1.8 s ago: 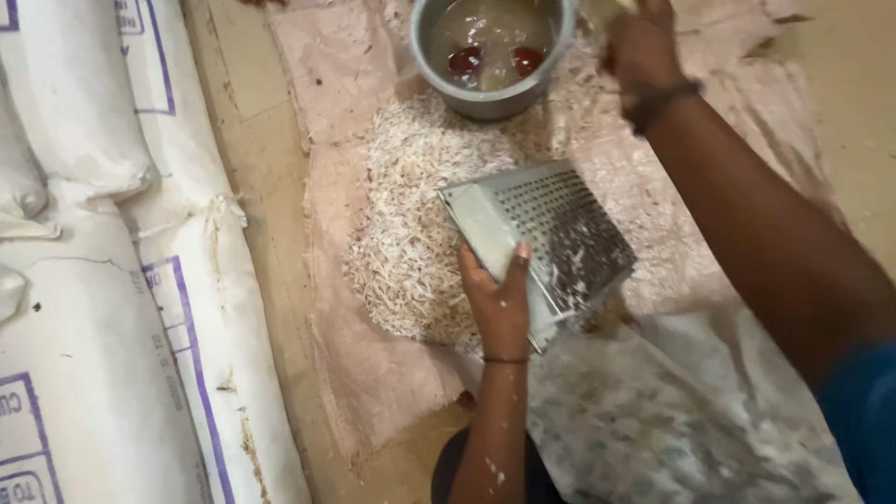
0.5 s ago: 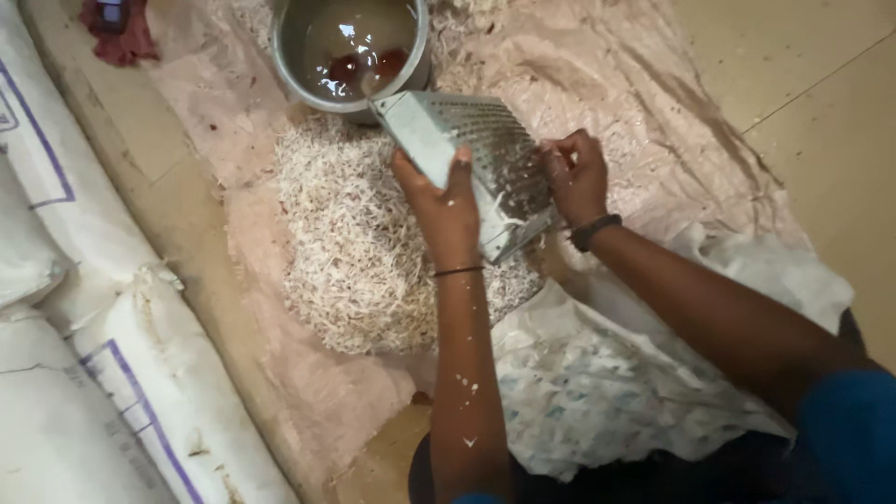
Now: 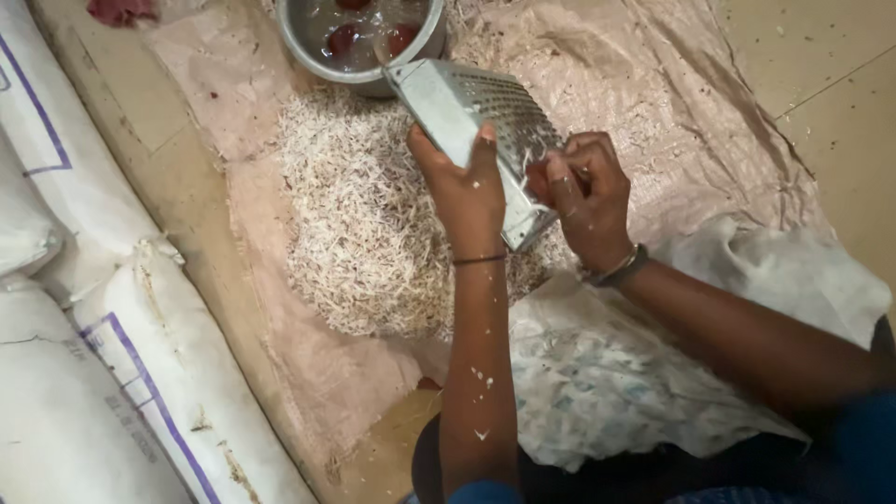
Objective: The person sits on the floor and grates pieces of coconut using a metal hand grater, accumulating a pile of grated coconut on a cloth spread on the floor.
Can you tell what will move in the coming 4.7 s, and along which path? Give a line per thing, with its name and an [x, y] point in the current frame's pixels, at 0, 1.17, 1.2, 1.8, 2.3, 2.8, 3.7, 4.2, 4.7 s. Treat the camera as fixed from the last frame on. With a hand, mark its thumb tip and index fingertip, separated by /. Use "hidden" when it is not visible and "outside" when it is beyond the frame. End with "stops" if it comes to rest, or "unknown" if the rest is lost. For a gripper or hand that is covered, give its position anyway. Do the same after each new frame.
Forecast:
metal box grater: [479, 140] [479, 159] [484, 160] [475, 145] [477, 146] [471, 139] [469, 133] [474, 145] [474, 144]
brown-skinned coconut piece: [540, 178] [564, 176] [566, 176] [538, 183] [564, 154] [550, 159] [530, 165] [559, 149] [553, 153]
left hand: [488, 130]/[431, 116] [485, 145]/[426, 128] [486, 146]/[426, 130] [480, 135]/[422, 113] [482, 129]/[416, 109] stops
right hand: [561, 172]/[569, 185] [561, 155]/[570, 165] [564, 148]/[573, 159] [553, 178]/[567, 193] [556, 121]/[569, 143] [557, 138]/[562, 154] [541, 159]/[559, 179] [550, 126]/[565, 150] [548, 133]/[564, 152]

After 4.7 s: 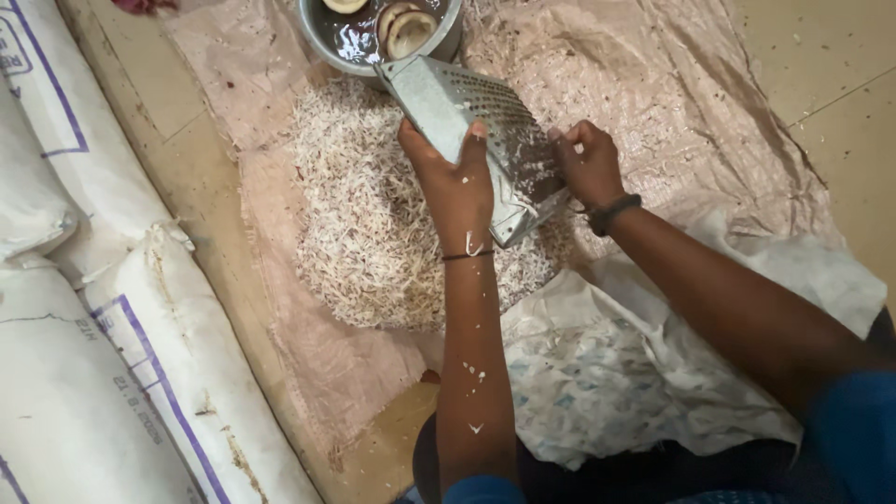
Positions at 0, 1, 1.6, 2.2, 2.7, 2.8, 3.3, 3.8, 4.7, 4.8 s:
metal box grater: [476, 140] [503, 179] [462, 121] [495, 128] [487, 133] [490, 130] [490, 132] [506, 138] [502, 132] [497, 126]
brown-skinned coconut piece: [556, 151] [617, 217] [630, 125] [565, 147] [555, 183] [569, 158] [549, 178] [586, 156] [582, 151] [561, 156]
left hand: [477, 125]/[419, 105] [508, 137]/[438, 107] [441, 77]/[367, 57] [496, 114]/[443, 91] [498, 118]/[439, 95] [499, 119]/[441, 95] [500, 117]/[441, 93] [510, 118]/[450, 93] [503, 117]/[443, 91] [500, 111]/[437, 86]
right hand: [551, 132]/[567, 150] [616, 202]/[634, 184] [668, 121]/[657, 112] [579, 121]/[589, 138] [574, 147]/[588, 172] [578, 134]/[592, 160] [566, 146]/[580, 174] [582, 125]/[598, 150] [578, 119]/[591, 147] [571, 128]/[586, 156]

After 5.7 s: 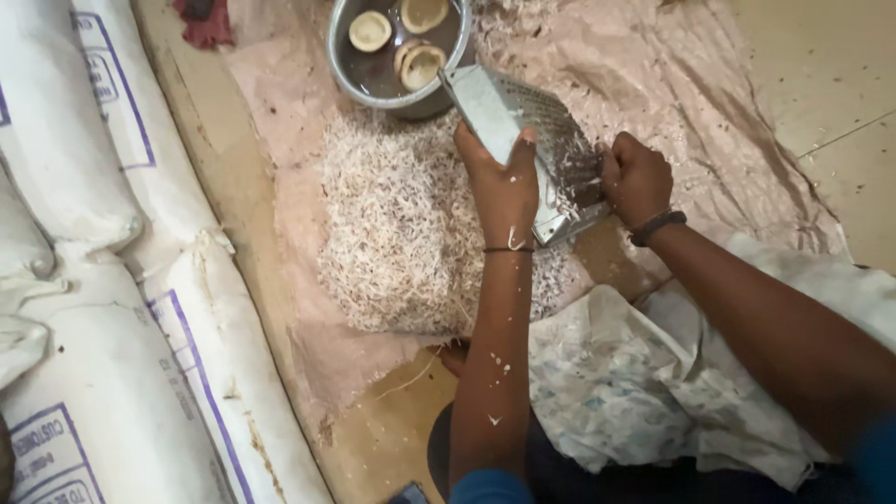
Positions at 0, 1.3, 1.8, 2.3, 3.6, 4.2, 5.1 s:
metal box grater: [529, 146] [521, 138] [518, 146] [525, 138] [508, 141] stops
brown-skinned coconut piece: [603, 171] [585, 179] [582, 189] [600, 164] [571, 188] [584, 180] [585, 175]
left hand: [527, 129]/[477, 107] [525, 125]/[471, 101] [524, 128]/[468, 104] [528, 121]/[466, 99] [513, 127]/[458, 107] [516, 127]/[461, 104] [519, 126]/[471, 107]
right hand: [599, 143]/[615, 163] [610, 183]/[594, 172] [595, 182]/[584, 172] [605, 166]/[602, 154] [592, 194]/[574, 185] [590, 175]/[593, 169] [595, 170]/[594, 172]

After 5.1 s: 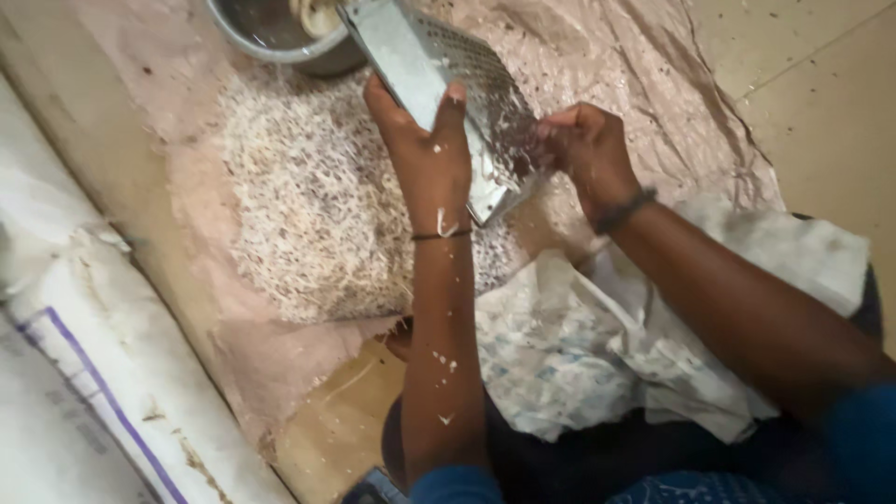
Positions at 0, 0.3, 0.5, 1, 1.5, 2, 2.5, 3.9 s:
brown-skinned coconut piece: [536, 140] [535, 147] [533, 146] [532, 161] [528, 160] [537, 148] [535, 135] [538, 130]
left hand: [458, 87]/[399, 64] [457, 88]/[392, 62] [460, 94]/[393, 65] [458, 83]/[393, 52] [457, 80]/[392, 55] [465, 81]/[399, 52] [458, 85]/[393, 56] [465, 70]/[398, 53]

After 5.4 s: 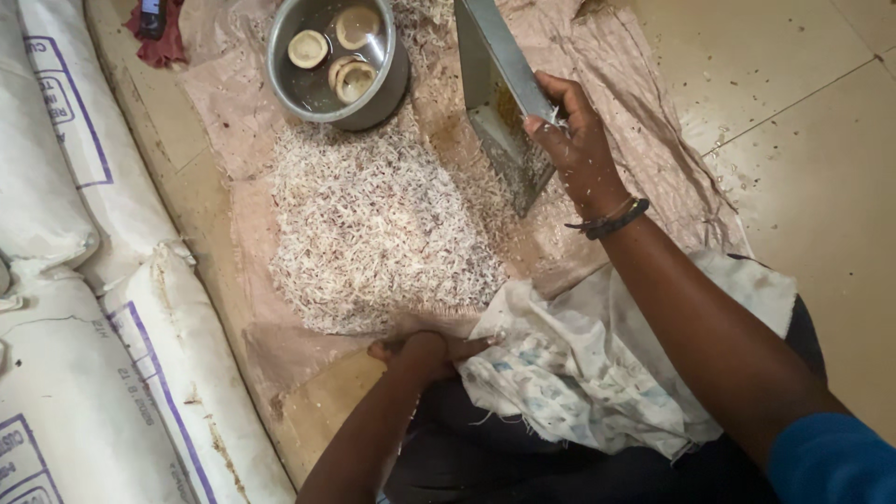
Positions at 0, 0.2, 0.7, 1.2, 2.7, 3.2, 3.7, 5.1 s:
metal box grater: [507, 101] [506, 99] [509, 102] [504, 100] [412, 179] [413, 179] [434, 210] [443, 152]
brown-skinned coconut piece: hidden hidden hidden hidden hidden hidden [462, 63] [528, 153]
white patterned cloth: [616, 357] [616, 357] [616, 357] [595, 356] [614, 355] stops
left hand: [485, 350]/[476, 359] [481, 354]/[480, 354] [482, 341]/[473, 315] [433, 357]/[421, 310] [417, 177]/[406, 178] [418, 176]/[415, 176] [415, 199]/[397, 202] [438, 139]/[409, 128]

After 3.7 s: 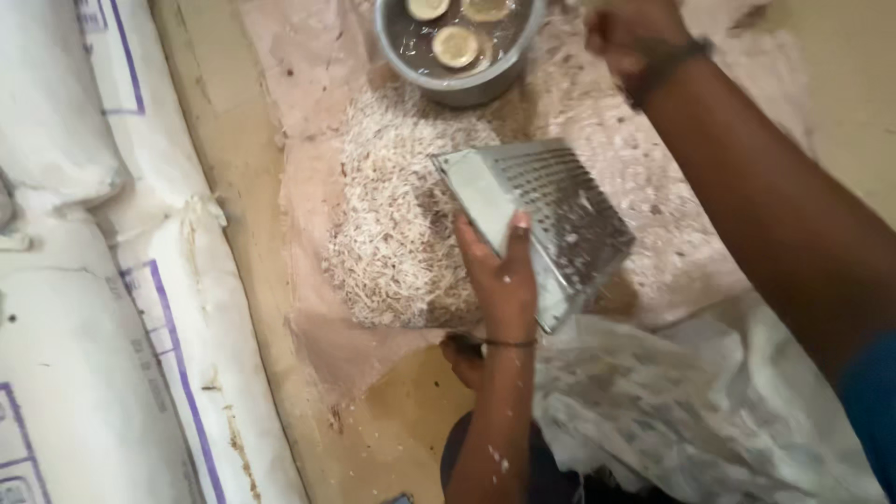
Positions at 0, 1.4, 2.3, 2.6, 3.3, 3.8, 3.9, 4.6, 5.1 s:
metal box grater: [539, 224] [581, 159] [575, 164] [571, 152] [567, 152] [569, 152] [558, 161] [571, 175] [566, 165]
brown-skinned coconut piece: [594, 25] [652, 168] [640, 162] [647, 166] [652, 158] [633, 151] [586, 182] [627, 164] [596, 184]
left hand: [525, 210]/[483, 197] [584, 145]/[539, 115] [582, 153]/[536, 123] [577, 155]/[539, 132] [579, 143]/[534, 119] [578, 140]/[528, 107] [569, 141]/[525, 113] stops
right hand: outside [654, 147]/[660, 163] [642, 139]/[654, 153] [643, 154]/[655, 173] [649, 134]/[654, 149] [640, 137]/[647, 157] [619, 172]/[629, 184] [636, 151]/[643, 168] [622, 172]/[633, 188]

